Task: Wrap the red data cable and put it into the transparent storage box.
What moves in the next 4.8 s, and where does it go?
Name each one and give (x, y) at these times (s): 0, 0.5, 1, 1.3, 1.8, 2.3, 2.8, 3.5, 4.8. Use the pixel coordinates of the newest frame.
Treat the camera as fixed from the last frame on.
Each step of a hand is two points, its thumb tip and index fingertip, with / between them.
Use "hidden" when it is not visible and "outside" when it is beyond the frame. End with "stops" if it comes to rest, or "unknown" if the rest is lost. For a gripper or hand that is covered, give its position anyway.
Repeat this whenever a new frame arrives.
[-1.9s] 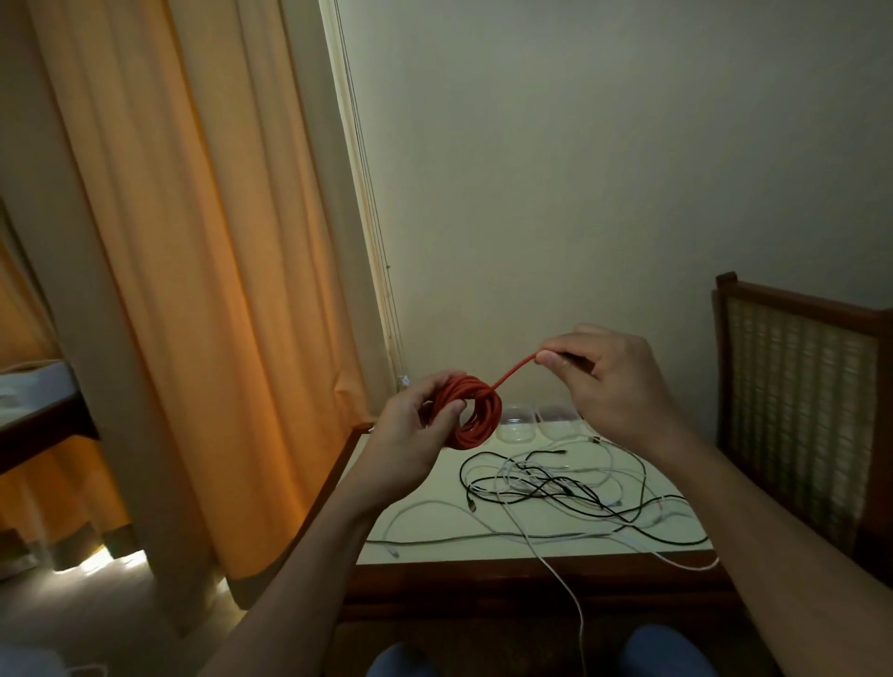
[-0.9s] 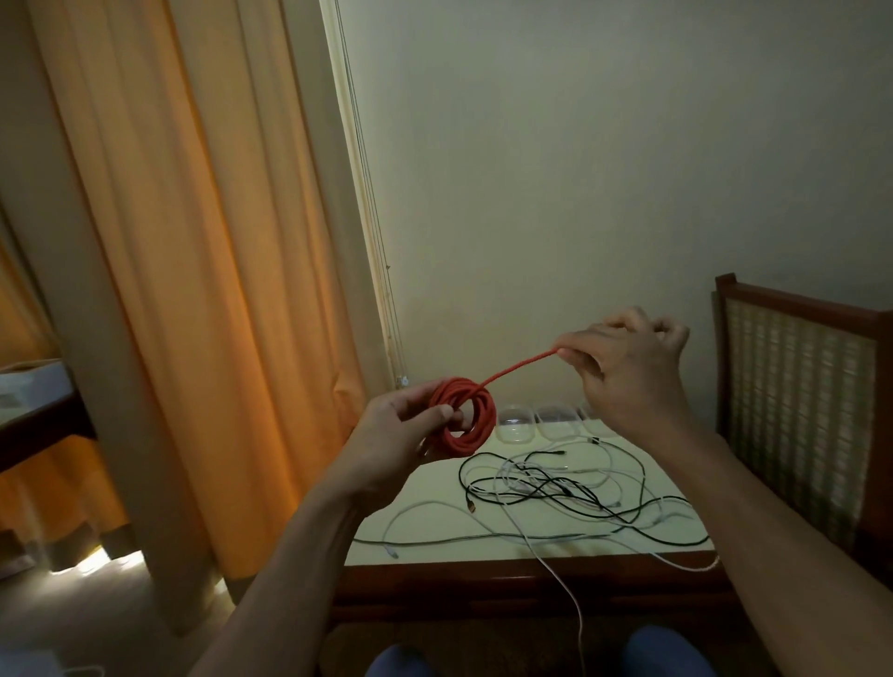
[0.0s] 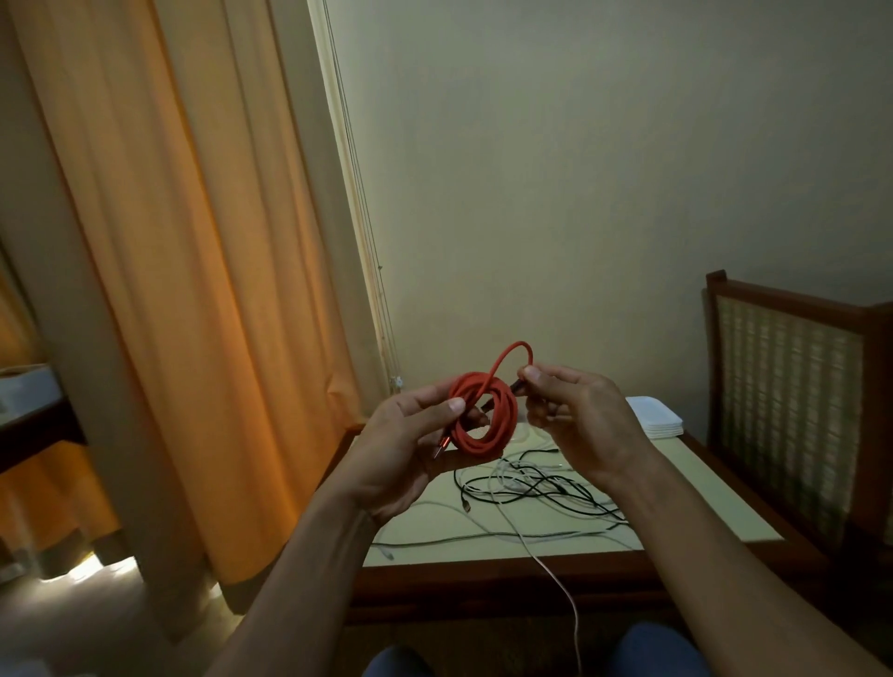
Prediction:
red data cable: (483, 412) (495, 409) (494, 398) (481, 403) (465, 406) (453, 394) (452, 386) (450, 434) (465, 403)
left hand: (466, 410)/(489, 390) (470, 409)/(484, 381) (473, 403)/(479, 378) (464, 410)/(470, 385) (458, 409)/(464, 381) (449, 384)/(444, 364) (441, 377)/(437, 368) (445, 445)/(451, 436) (456, 403)/(453, 408)
right hand: (524, 376)/(512, 382) (522, 391)/(505, 408) (472, 412)/(470, 409) (494, 411)/(492, 418) (533, 387)/(536, 424) (514, 387)/(515, 405) (512, 402)/(504, 411) (483, 449)/(468, 436) (478, 398)/(474, 399)

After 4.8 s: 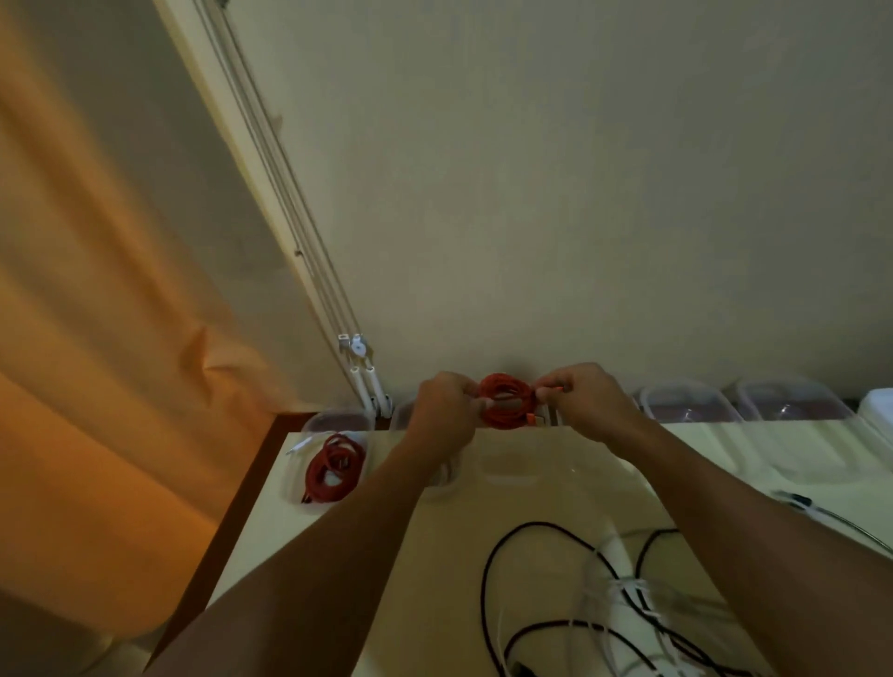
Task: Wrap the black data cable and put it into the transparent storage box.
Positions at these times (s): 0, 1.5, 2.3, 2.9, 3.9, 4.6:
red data cable: (507, 401) (510, 426) stops
black data cable: (593, 600) (593, 600) (671, 615) (656, 617) (794, 526) (623, 318)
left hand: (487, 401)/(478, 408) (502, 505)/(506, 486) outside outside outside/(371, 583) unknown
right hand: (536, 391)/(527, 395) (561, 471)/(556, 445) outside outside outside unknown

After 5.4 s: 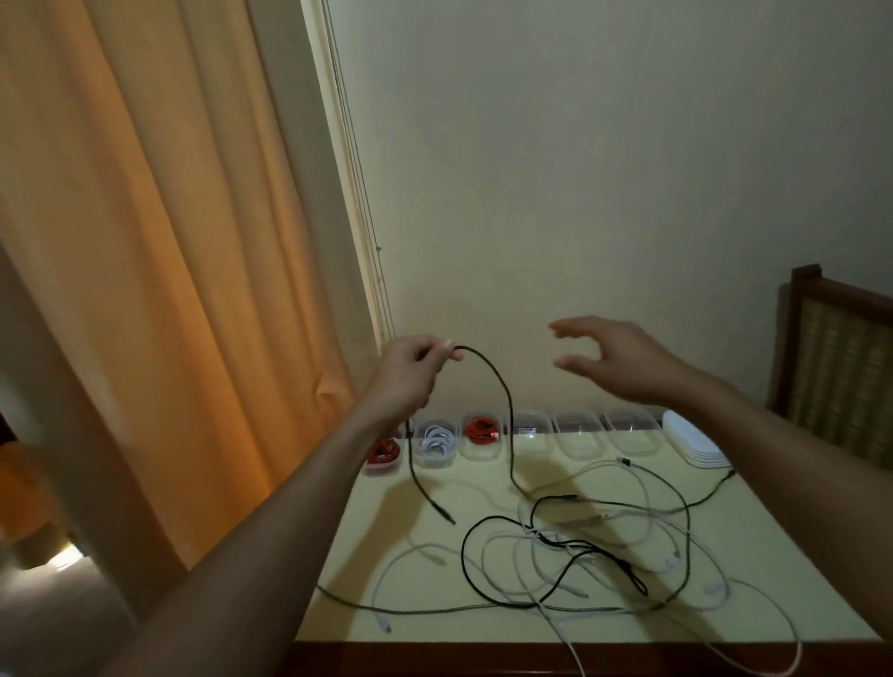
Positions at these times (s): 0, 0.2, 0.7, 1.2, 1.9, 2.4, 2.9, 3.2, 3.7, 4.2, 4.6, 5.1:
black data cable: (511, 426) (525, 413) (575, 324) (550, 366) (561, 635) (513, 637) outside outside (445, 673) outside outside outside
left hand: (448, 338)/(462, 355) (482, 320)/(497, 339) (469, 366)/(486, 389) (510, 393)/(531, 408) outside outside outside outside outside outside outside outside/(475, 669)
right hand: (557, 358)/(553, 323) (513, 368)/(501, 377) (584, 328)/(588, 306) (582, 365)/(569, 377) outside/(595, 651) outside outside outside outside outside outside outside

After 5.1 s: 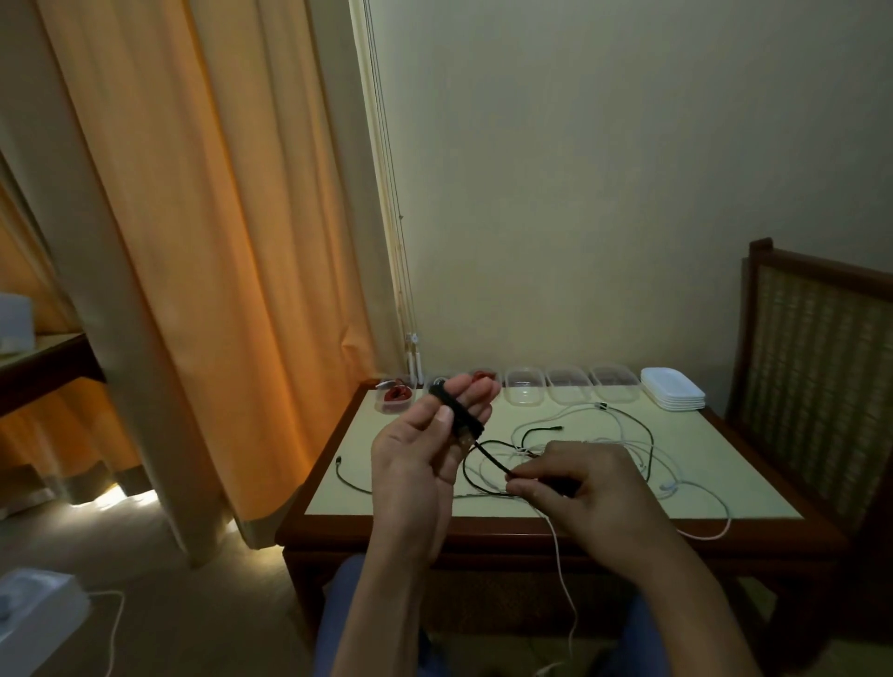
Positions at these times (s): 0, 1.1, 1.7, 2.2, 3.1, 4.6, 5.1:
black data cable: (459, 412) (470, 424) (515, 481) (466, 431) (517, 477) (553, 425) (547, 440)
left hand: (451, 410)/(470, 380) (446, 428)/(495, 389) (502, 487)/(544, 474) (453, 450)/(498, 408) (526, 476)/(541, 494) (532, 402)/(562, 442) (519, 399)/(553, 399)
right hand: (510, 486)/(504, 474) (533, 468)/(519, 451) (531, 471)/(532, 454) (527, 461)/(516, 450) (559, 429)/(549, 417) stops

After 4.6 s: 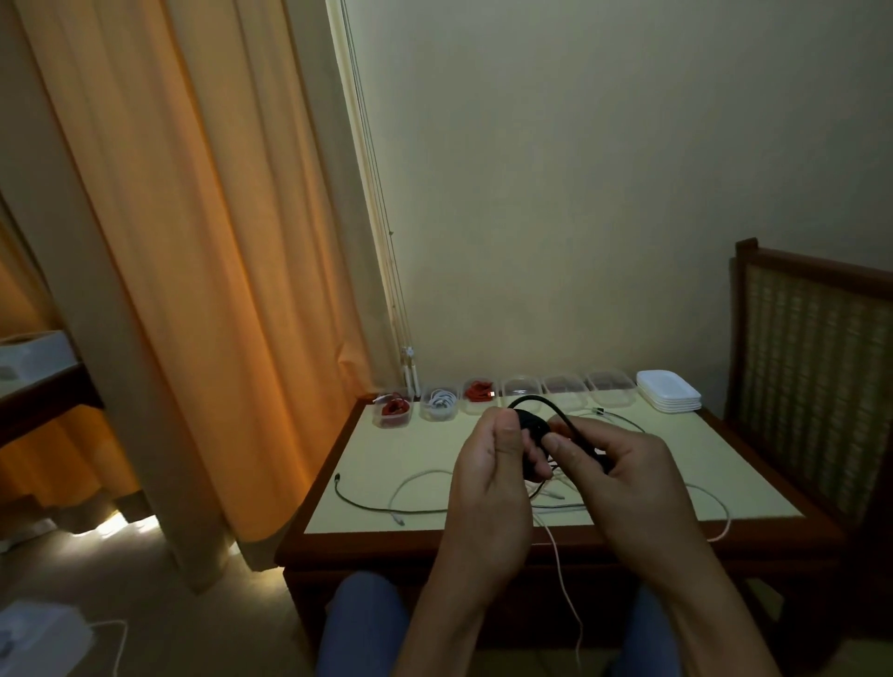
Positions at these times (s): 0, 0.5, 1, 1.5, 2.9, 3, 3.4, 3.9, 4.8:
black data cable: (533, 434) (527, 449) (538, 451) (502, 460) (467, 438) (455, 439) (454, 444) (511, 453) (519, 460)
left hand: (510, 412)/(543, 451) (496, 411)/(534, 409) (525, 444)/(549, 450) (473, 431)/(508, 456) (446, 416)/(468, 427) (435, 415)/(458, 423) (430, 429)/(454, 448) (485, 441)/(509, 455) (492, 447)/(524, 463)
right hand: (547, 440)/(533, 432) (542, 441)/(529, 431) (552, 441)/(537, 429) (561, 467)/(546, 456) (523, 476)/(505, 460) (545, 455)/(524, 443) (589, 425)/(579, 417) (572, 427)/(558, 421) (564, 426)/(551, 420)

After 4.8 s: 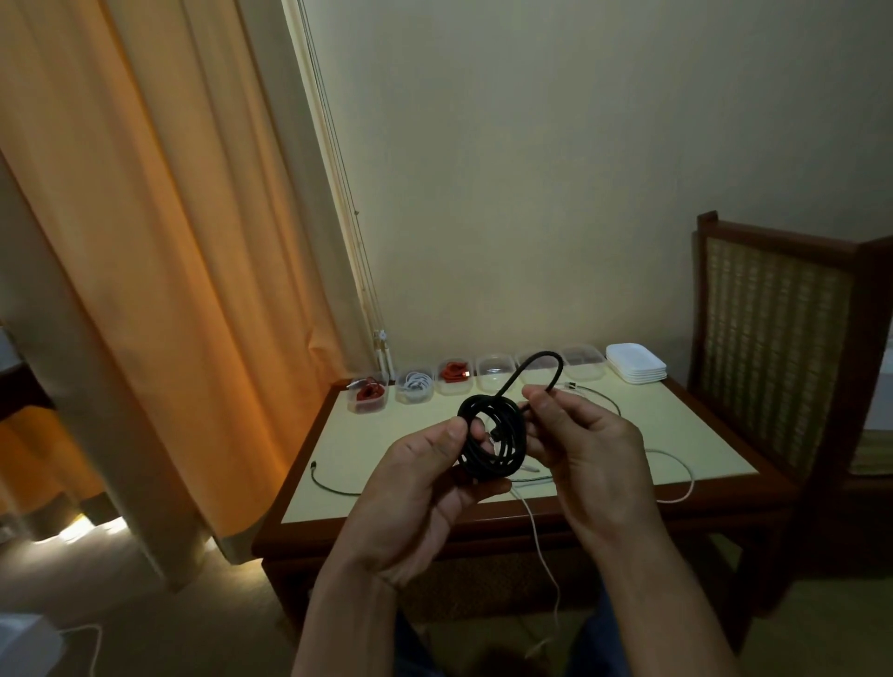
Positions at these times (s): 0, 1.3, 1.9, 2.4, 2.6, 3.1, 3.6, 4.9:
black data cable: (491, 436) (457, 416) (439, 409) (468, 414) (482, 430) (460, 435) (485, 441) (479, 435)
left hand: (463, 424)/(496, 438) (439, 413)/(459, 410) (416, 414)/(428, 399) (458, 427)/(467, 409) (467, 424)/(478, 412) (438, 430)/(453, 440) (462, 436)/(474, 443) (464, 442)/(467, 421)
right hand: (535, 399)/(522, 394) (507, 429)/(477, 421) (563, 413)/(549, 406) (494, 413)/(468, 412) (503, 417)/(479, 426) (520, 432)/(508, 423) (536, 404)/(530, 390) (528, 406)/(520, 393)

